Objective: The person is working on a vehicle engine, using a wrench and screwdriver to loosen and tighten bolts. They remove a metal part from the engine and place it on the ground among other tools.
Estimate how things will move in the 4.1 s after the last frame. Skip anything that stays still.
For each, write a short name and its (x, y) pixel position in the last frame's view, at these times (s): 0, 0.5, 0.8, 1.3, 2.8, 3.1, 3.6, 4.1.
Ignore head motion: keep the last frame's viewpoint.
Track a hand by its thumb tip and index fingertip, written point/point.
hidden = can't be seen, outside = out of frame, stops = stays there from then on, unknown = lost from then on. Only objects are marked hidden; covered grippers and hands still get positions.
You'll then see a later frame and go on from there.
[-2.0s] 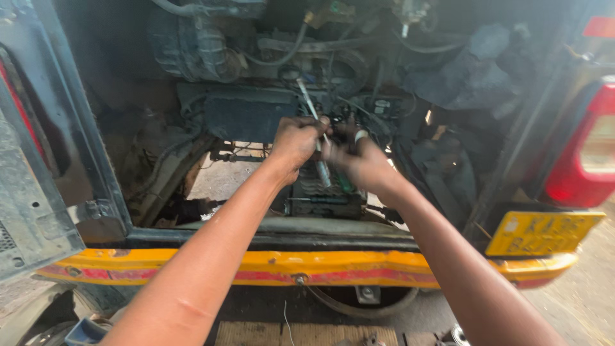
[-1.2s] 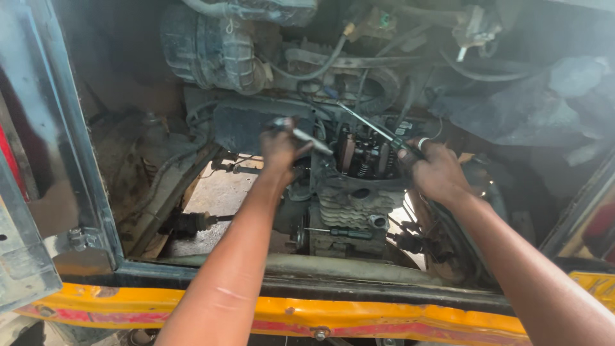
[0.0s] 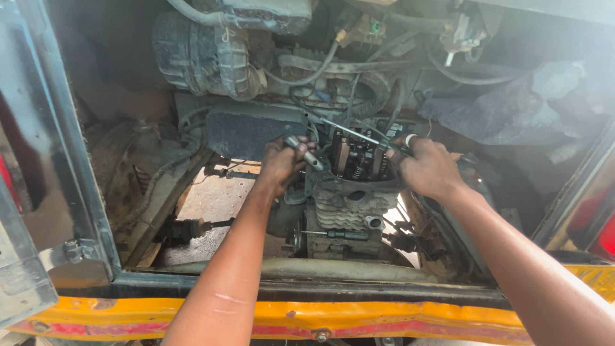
long green-handled screwdriver: (379, 143) (384, 140) (383, 138) (383, 143) (310, 114) (302, 123) (299, 121) (287, 125)
left hand: (305, 147)/(307, 141) (309, 148)/(307, 144) (305, 146)/(307, 144) (306, 145)/(302, 147) (304, 144)/(313, 146) (306, 140)/(315, 143) (313, 148)/(318, 145) (315, 153)/(320, 155)
right hand: (390, 151)/(399, 140) (397, 148)/(402, 138) (398, 147)/(399, 133) (400, 150)/(401, 136) (316, 117)/(325, 116) (310, 136)/(318, 127) (308, 136)/(312, 125) (297, 131)/(298, 126)

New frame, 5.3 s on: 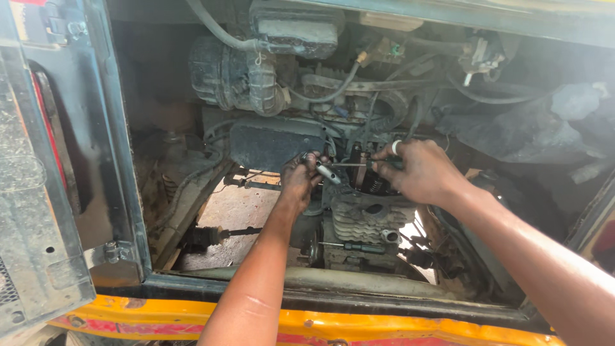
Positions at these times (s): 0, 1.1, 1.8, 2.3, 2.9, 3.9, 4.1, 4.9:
long green-handled screwdriver: (371, 164) (340, 157) (340, 151) (353, 141) (360, 124) (490, 209) (487, 210) (449, 193)
silver socket wrench: (323, 169) (324, 170) (323, 166) (326, 167) (309, 153) (464, 195) (456, 195) (425, 183)
left hand: (312, 153)/(319, 154) (314, 153)/(319, 154) (318, 151)/(317, 156) (324, 154)/(316, 159) (305, 128)/(302, 133) (439, 178)/(439, 160) (430, 165)/(435, 154) (444, 172)/(435, 151)
right hand: (380, 171)/(380, 158) (346, 152)/(360, 147) (338, 149)/(356, 144) (358, 135)/(370, 130) (362, 126)/(383, 123) (495, 194)/(484, 197) (487, 188)/(478, 196) (434, 171)/(437, 186)

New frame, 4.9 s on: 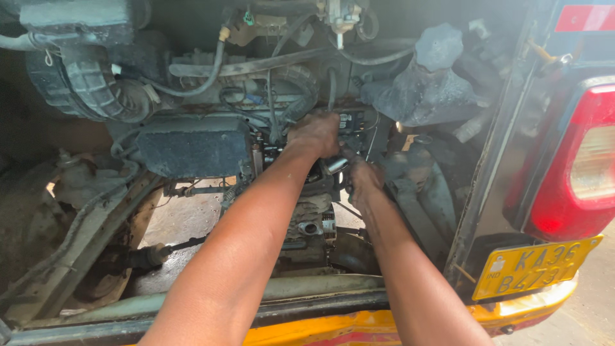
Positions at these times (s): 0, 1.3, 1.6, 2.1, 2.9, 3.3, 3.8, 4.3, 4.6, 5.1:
long green-handled screwdriver: (363, 171) (374, 197) (368, 199) (364, 192) (357, 198) (375, 201) (345, 132) (316, 110) (316, 113) (320, 119)
silver socket wrench: (337, 164) (342, 167) (344, 167) (355, 155) (351, 159) (356, 160) (330, 171) (325, 164) (329, 166) (333, 162)
left hand: (340, 151)/(331, 129) (337, 164)/(357, 147) (344, 165)/(358, 147) (350, 173)/(347, 152) (342, 179)/(338, 154) (339, 172)/(349, 148) (301, 141)/(309, 127) (261, 109)/(254, 103) (261, 110)/(244, 97) (264, 108)/(250, 110)
right hand: (343, 149)/(350, 166) (369, 201)/(372, 215) (361, 194)/(364, 207) (354, 193)/(365, 203) (347, 206)/(357, 211) (375, 209)/(383, 207) (340, 116)/(353, 84) (299, 90)/(319, 75) (299, 103)/(318, 84) (296, 96)/(315, 85)

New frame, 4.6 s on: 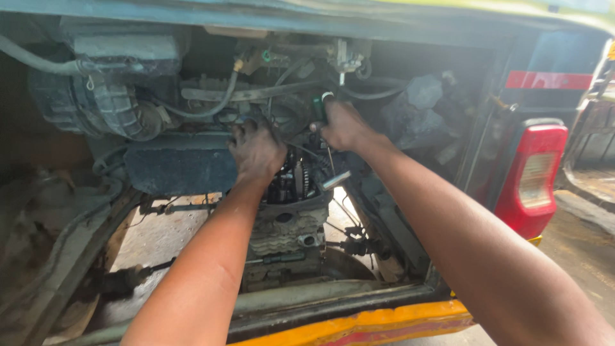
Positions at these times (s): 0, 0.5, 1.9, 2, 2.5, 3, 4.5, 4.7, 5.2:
long green-handled screwdriver: (326, 136) (326, 142) (354, 211) (350, 206) (349, 223) (365, 171) (358, 192) (363, 231) (341, 201)
left hand: (276, 132)/(258, 120) (278, 130)/(262, 131) (282, 135)/(268, 134) (283, 132)/(269, 134) (284, 134)/(270, 140) (283, 133)/(269, 140) (284, 137)/(269, 140) stops
right hand: (313, 128)/(327, 113) (308, 121)/(322, 113) (354, 227)/(363, 223) (351, 222)/(358, 219) (350, 247)/(354, 232) (350, 150)/(368, 144) (345, 190)/(354, 183) (366, 227)/(375, 225) (342, 210)/(346, 206)

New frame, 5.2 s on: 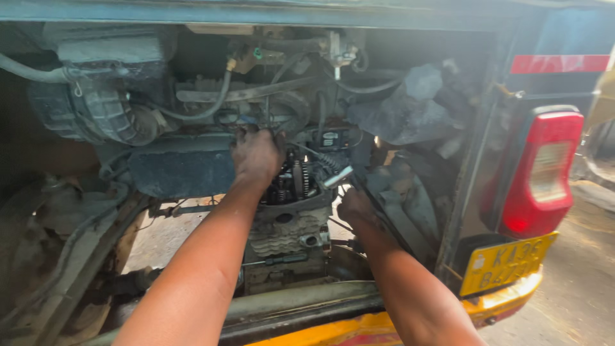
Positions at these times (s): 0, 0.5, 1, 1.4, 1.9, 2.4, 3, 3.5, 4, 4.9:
long green-handled screwdriver: (344, 196) (366, 167) (355, 159) (356, 159) (357, 159) (357, 153) stops
right hand: (345, 206)/(349, 201) (352, 153)/(351, 176) (339, 166)/(345, 177) (343, 159)/(357, 178) (338, 157)/(355, 179) (339, 163)/(341, 171) (342, 162)/(355, 179) (338, 165)/(347, 174) (339, 169)/(338, 168) (340, 164)/(335, 167)

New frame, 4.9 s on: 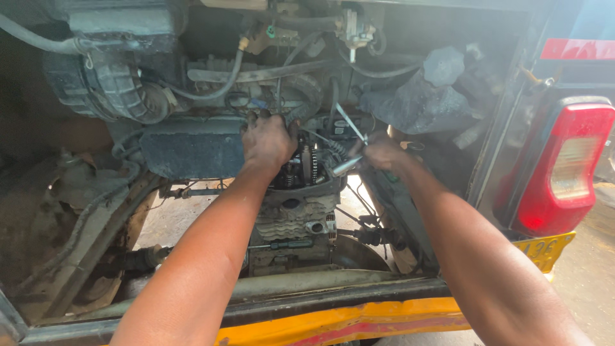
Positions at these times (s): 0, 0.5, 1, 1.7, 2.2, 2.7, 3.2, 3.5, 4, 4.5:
right hand: (352, 154)/(346, 156) (359, 151)/(350, 153) (355, 153)/(355, 159) (357, 153)/(350, 157) (356, 154)/(359, 160) (348, 153)/(357, 171) (350, 151)/(358, 172) (356, 153)/(350, 153) (356, 155)/(352, 159) (350, 154)/(361, 169)

